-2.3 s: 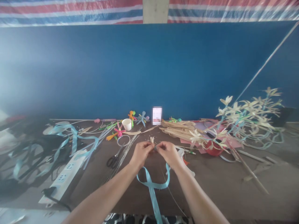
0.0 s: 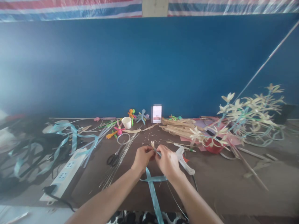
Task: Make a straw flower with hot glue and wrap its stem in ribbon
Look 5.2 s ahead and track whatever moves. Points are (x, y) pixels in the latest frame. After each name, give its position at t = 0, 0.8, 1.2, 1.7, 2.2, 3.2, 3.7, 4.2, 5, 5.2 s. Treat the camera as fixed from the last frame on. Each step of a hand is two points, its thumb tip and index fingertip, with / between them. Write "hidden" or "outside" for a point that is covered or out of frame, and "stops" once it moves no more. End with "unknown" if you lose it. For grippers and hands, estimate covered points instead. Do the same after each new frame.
small straw flower on wire stem: (153, 144) (153, 145) (152, 145) (152, 146) (161, 160) (117, 128) (132, 138) (142, 137) stops
light blue satin ribbon: (151, 184) (152, 184) (151, 184) (152, 183) (155, 185) (203, 171) (206, 169) (188, 168) (164, 176) (155, 177)
left hand: (155, 152)/(155, 152) (155, 151)/(157, 151) (155, 153)/(157, 152) (155, 153)/(156, 154) (164, 165)/(161, 171) (118, 133)/(116, 134) (131, 142)/(130, 143) (140, 140)/(140, 142) (133, 145)/(137, 141) (136, 151)/(139, 147)
right hand: (159, 154)/(158, 153) (158, 156)/(156, 156) (158, 155)/(156, 155) (158, 156)/(158, 159) (163, 167)/(165, 167) unknown

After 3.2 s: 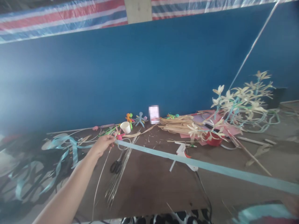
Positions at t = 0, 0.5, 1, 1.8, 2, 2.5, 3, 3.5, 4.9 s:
small straw flower on wire stem: (115, 135) (133, 143) (142, 140) stops
light blue satin ribbon: (206, 166) (207, 163) (189, 164) (163, 174) (152, 174) (156, 181) stops
tan straw husk strip: (133, 135) (133, 135) (133, 135) (133, 135) (133, 135) (133, 135) (133, 135) (133, 135) (135, 128)
left hand: (118, 140)/(116, 141) (132, 146)/(131, 148) (140, 143)/(141, 146) (135, 149)/(138, 144) (138, 155)/(140, 150) (149, 167)/(150, 169) (155, 167)/(156, 168) (151, 167)/(151, 175) (134, 130)/(134, 131)

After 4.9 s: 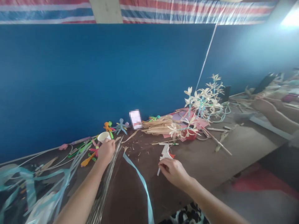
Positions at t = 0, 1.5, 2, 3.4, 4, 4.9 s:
tan straw husk strip: (116, 140) (137, 168) (141, 173) (145, 185) (140, 175) (139, 185)
left hand: (114, 142)/(115, 143) (138, 171)/(138, 175) (140, 172)/(140, 172) (139, 172)/(139, 173) (133, 165)/(133, 165) (141, 170)/(140, 171)
right hand: (163, 166)/(160, 168) (142, 169)/(145, 173) (144, 177)/(147, 181) (146, 177)/(147, 181) (148, 178)/(151, 188) (172, 148)/(159, 150)

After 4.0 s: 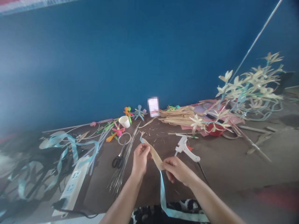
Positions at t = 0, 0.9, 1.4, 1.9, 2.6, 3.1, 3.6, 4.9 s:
tan straw husk strip: (156, 157) (155, 165) (155, 162) (140, 158) (147, 156) (152, 159) (162, 149) (160, 148)
black-handled scissors: (119, 160) (119, 160) (119, 160) (119, 160) (119, 160) (119, 160) (118, 155) (169, 166)
left hand: (149, 147)/(149, 147) (158, 153)/(157, 154) (160, 152)/(161, 156) (142, 144)/(143, 145) (139, 141)/(147, 141) (144, 146)/(145, 152) (120, 155)/(119, 153) (171, 165)/(170, 164)
right hand: (163, 162)/(165, 170) (193, 138)/(178, 138) (190, 140)/(173, 137) (188, 149)/(183, 151) (184, 161)/(184, 161) (157, 164)/(161, 168) (166, 155)/(165, 149) (171, 178)/(168, 178)

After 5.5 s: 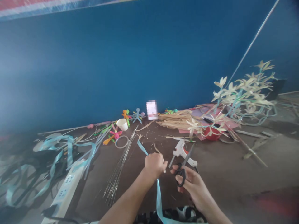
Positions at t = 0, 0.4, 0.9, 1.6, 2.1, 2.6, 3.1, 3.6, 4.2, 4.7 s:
tan straw husk strip: (158, 152) (150, 145) (150, 146) (149, 147) stops
black-handled scissors: (183, 167) (174, 171) (168, 176) (169, 175) (168, 174) (169, 173) (169, 173) (169, 173) (170, 173) (171, 175)
left hand: (167, 161)/(164, 164) (151, 147)/(151, 148) (150, 148)/(150, 150) stops
right hand: (176, 175)/(174, 168) (172, 176)/(171, 180) (166, 183)/(170, 188) (166, 183)/(172, 188) (166, 183)/(173, 188) (166, 180)/(172, 187) (167, 181)/(173, 186) (168, 179)/(174, 186) stops

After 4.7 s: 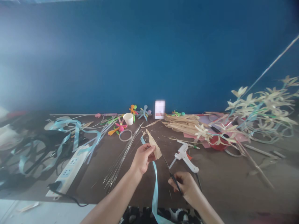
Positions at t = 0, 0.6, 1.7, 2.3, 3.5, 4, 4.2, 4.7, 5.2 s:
black-handled scissors: (171, 175) (172, 175) (174, 172) (175, 173) (178, 172) (178, 171) (178, 172) (179, 173) (177, 170)
left hand: (155, 146)/(154, 148) (155, 147)/(154, 148) (157, 148)/(157, 150) (158, 149)/(158, 151) (160, 149)/(159, 152) (160, 149)/(159, 151) (160, 149)/(159, 151) (159, 151)/(158, 152) (160, 148)/(160, 149)
right hand: (168, 180)/(174, 187) (168, 180)/(176, 188) (171, 179)/(180, 185) (172, 180)/(181, 186) (177, 180)/(184, 186) (176, 179)/(184, 184) (177, 178)/(184, 185) (177, 180)/(187, 186) (175, 176)/(183, 183)

